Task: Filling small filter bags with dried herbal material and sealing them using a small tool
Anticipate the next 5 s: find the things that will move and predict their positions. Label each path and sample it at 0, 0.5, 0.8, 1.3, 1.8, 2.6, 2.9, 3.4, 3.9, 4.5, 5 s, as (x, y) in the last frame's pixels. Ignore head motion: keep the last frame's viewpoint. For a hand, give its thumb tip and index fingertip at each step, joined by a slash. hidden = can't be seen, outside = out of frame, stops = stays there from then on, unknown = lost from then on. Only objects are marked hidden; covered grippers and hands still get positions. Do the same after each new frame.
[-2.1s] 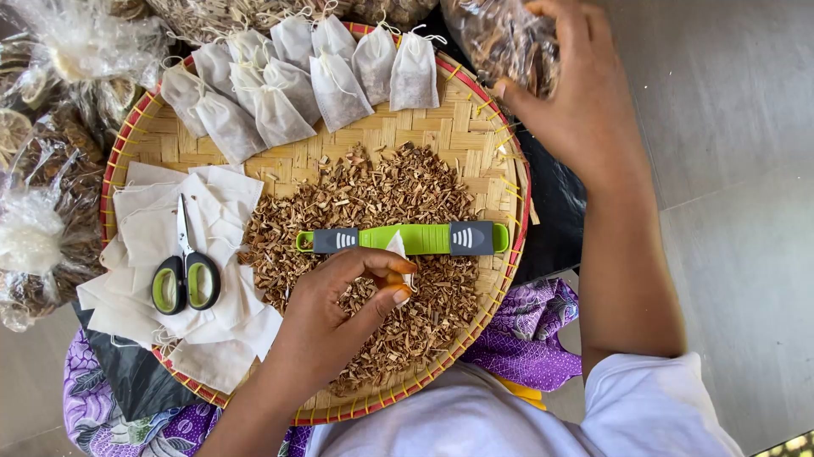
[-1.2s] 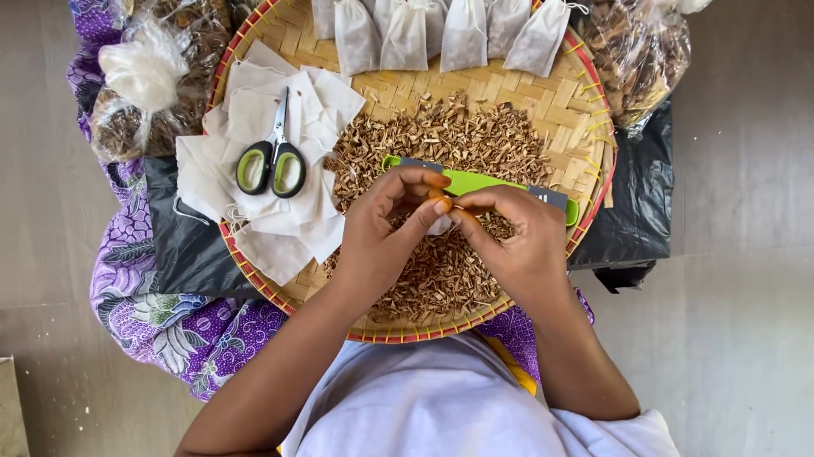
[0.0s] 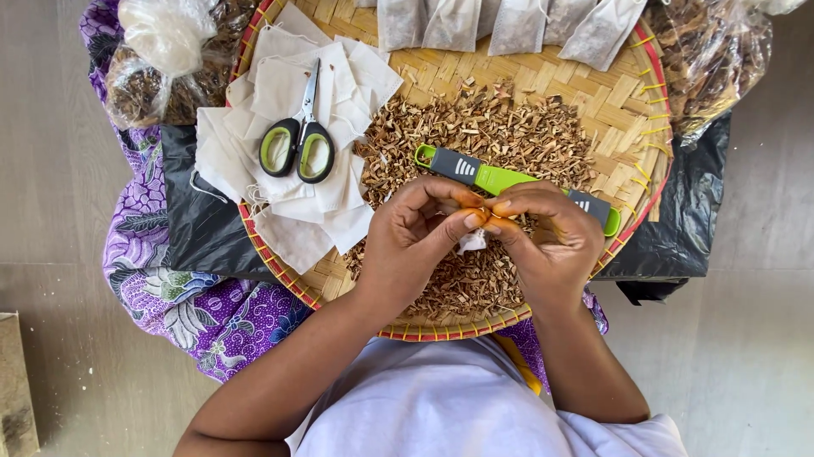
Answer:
small white drawstring filter bag: (473, 236) (478, 234) (480, 229) (488, 227) (488, 226) (473, 213) (480, 218) (476, 220) (477, 216) (476, 223) (475, 234)
left hand: (476, 211)/(474, 196) (473, 215)/(466, 200) (475, 225)/(461, 203) (486, 232)/(485, 201) (476, 224)/(477, 212) (463, 214)/(458, 204) (472, 220)/(465, 208) (478, 214)/(472, 202) (490, 224)/(486, 195) (462, 205)/(478, 203) (469, 221)/(481, 216)
right hand: (491, 215)/(504, 211) (505, 222)/(506, 217) (487, 228)/(486, 223) (504, 224)/(510, 220) (493, 228)/(512, 211) (497, 220)/(507, 210) (493, 217)/(504, 195) (495, 216)/(501, 207) (486, 213)/(492, 209) (496, 210)/(495, 208) (493, 214)/(489, 223)

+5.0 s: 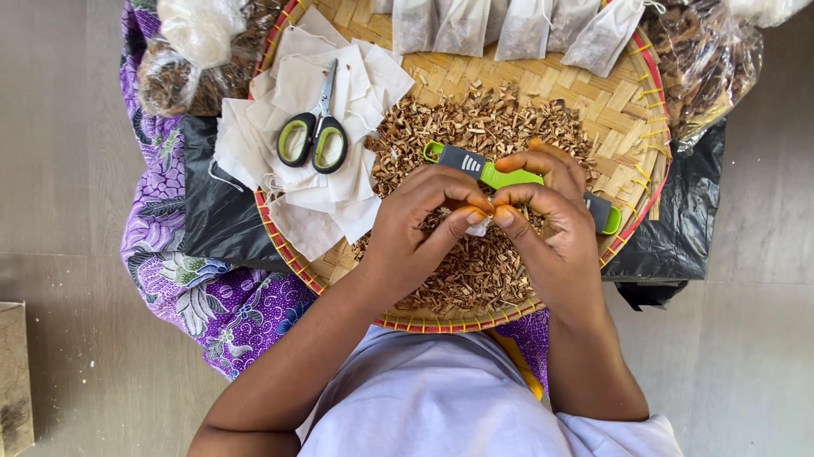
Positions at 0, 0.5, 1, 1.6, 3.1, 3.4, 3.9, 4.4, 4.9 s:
small white drawstring filter bag: (480, 225) (479, 217) (481, 223) (476, 233) (547, 55) stops
small white drawstring filter bag: hidden hidden hidden hidden hidden hidden (357, 56) (438, 188) (450, 216)
left hand: (475, 206)/(486, 202) (472, 205)/(480, 190) (477, 216)/(478, 206) (476, 228)/(476, 218) (465, 218)/(479, 209) (418, 203)/(418, 172) (380, 189)/(354, 142) (427, 200)/(423, 146) (447, 230)/(446, 224)
right hand: (498, 200)/(494, 210) (499, 207)/(491, 202) (512, 212)/(498, 204) (500, 220)/(496, 215) (552, 39)/outside (394, 90)/(397, 75) (364, 58)/(368, 49) (454, 170)/(460, 157) (464, 229)/(472, 202)

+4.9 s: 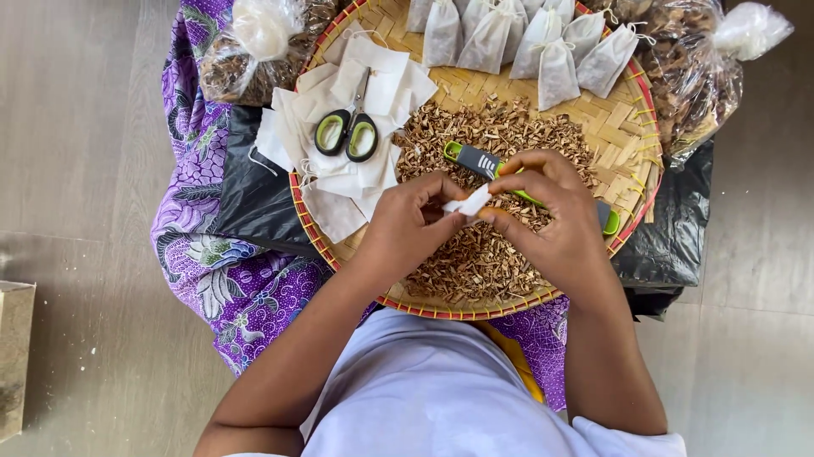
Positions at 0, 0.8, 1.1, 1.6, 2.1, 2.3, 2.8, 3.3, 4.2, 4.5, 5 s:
green and gray measuring spoon: (528, 189) (526, 183) (529, 225) (642, 227) (549, 219) (584, 220) (592, 212) (599, 216) (556, 182) (551, 198) (584, 200)
small white drawstring filter bag: (469, 202) (421, 191) (400, 180) (421, 188) (423, 191) (437, 206) (438, 215) (440, 217) (428, 196) (431, 200) (437, 216)
left hand: (465, 217)/(465, 210) (438, 201)/(421, 192) (413, 187)/(400, 182) (431, 197)/(433, 175) (432, 195)/(431, 182) (421, 217)/(440, 195) (454, 226)/(453, 202) (456, 229)/(458, 196) (440, 206)/(437, 180) (443, 211)/(441, 184) (443, 226)/(449, 190)
right hand: (483, 212)/(491, 189) (506, 188)/(515, 161) (502, 232)/(499, 198) (615, 226)/(621, 192) (521, 230)/(519, 191) (556, 229)/(561, 183) (552, 206)/(553, 186) (534, 203)/(543, 215) (519, 195)/(509, 167) (527, 215)/(518, 179) (543, 202)/(548, 175)

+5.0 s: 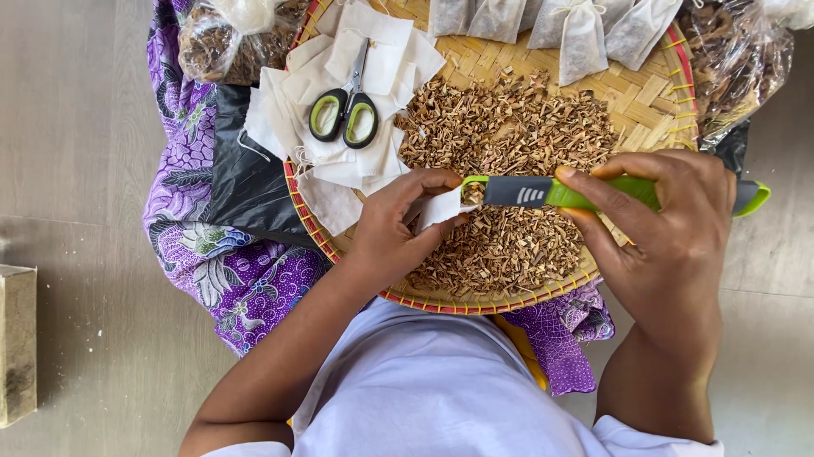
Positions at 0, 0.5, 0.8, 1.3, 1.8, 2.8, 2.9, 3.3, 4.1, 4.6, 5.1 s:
green and gray measuring spoon: (607, 194) (659, 216) (668, 219) (572, 185) (570, 184) (553, 239) (568, 225) (643, 230) (629, 220) (631, 220) (623, 224)
small white drawstring filter bag: (443, 208) (472, 206) (476, 199) (473, 197) (488, 197) (447, 187) (452, 190) (455, 188) (458, 195) (465, 198) (468, 206)
left hand: (449, 218)/(456, 180) (487, 224)/(484, 179) (487, 217)/(488, 171) (485, 212)/(484, 167) (476, 212)/(477, 182) (436, 188)/(430, 176) (439, 193)/(438, 180) (443, 188)/(444, 180) (444, 197)/(440, 183) (456, 205)/(456, 189) (463, 203)/(481, 180)
right hand: (561, 197)/(568, 169) (602, 189)/(602, 209) (609, 192)/(614, 211) (523, 198)/(527, 154) (518, 203)/(518, 196) (519, 251)/(506, 220) (536, 231)/(531, 198) (597, 227)/(597, 192) (598, 226)/(602, 179) (596, 223)/(597, 182) (579, 232)/(570, 196)

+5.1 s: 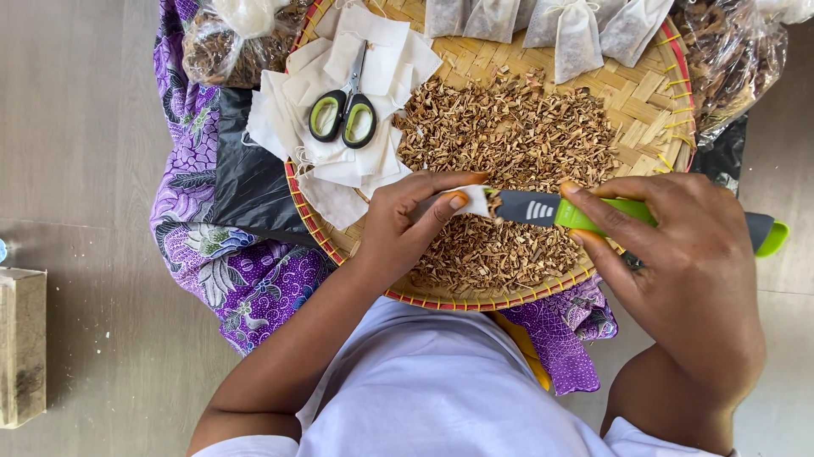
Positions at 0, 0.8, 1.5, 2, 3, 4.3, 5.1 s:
green and gray measuring spoon: (619, 216) (644, 203) (634, 200) (633, 193) (564, 197) (564, 197) (624, 147)
small white drawstring filter bag: (467, 201) (465, 203) (461, 200) (466, 200) (478, 204) (460, 197) (422, 168)
left hand: (462, 198)/(478, 175) (452, 192)/(480, 163) (448, 188)/(477, 160) (448, 191)/(471, 164) (455, 207)/(484, 163) (439, 195)/(438, 187) (412, 166)/(408, 160)
right hand: (577, 225)/(567, 189) (568, 177)/(579, 192) (566, 183)/(560, 183) (572, 162)/(577, 174) (508, 211)/(514, 203) (596, 287)/(577, 273) (576, 140)/(565, 107)

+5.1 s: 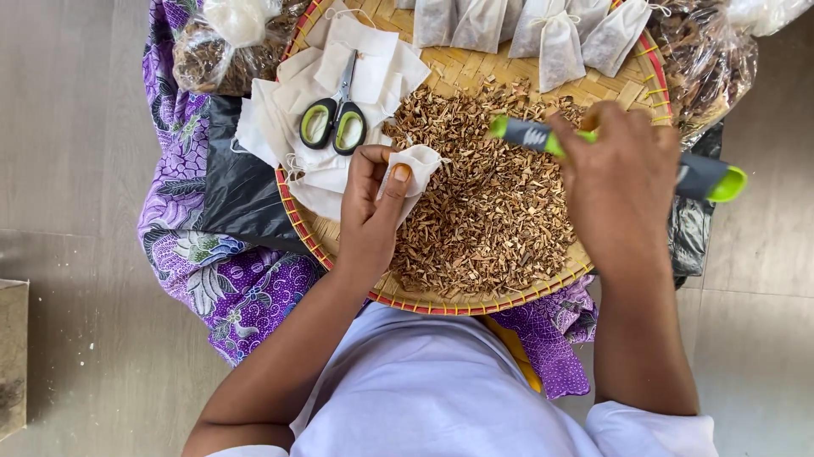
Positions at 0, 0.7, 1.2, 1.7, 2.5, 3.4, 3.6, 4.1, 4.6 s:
green and gray measuring spoon: (608, 152) (588, 192) (599, 185) (622, 182) (581, 172) (552, 179) (550, 178) (532, 236) (614, 206)
small white drawstring filter bag: (412, 173) (438, 184) (444, 194) (451, 192) (451, 193) (472, 212) (437, 177) (411, 156) (429, 170)
left hand: (403, 171)/(399, 165) (423, 183)/(420, 176) (440, 193)/(431, 187) (441, 198)/(431, 189) (439, 198)/(428, 189) (455, 220)/(451, 211) (421, 188)/(418, 183) (398, 167)/(394, 160) (410, 175)/(413, 167)
right hand: (562, 146)/(551, 114) (552, 209)/(552, 146) (560, 192)/(537, 145) (569, 152)/(537, 146) (537, 181)/(533, 139) (482, 216)/(485, 203) (523, 196)/(533, 149) (507, 252)/(496, 223) (585, 222)/(586, 177)

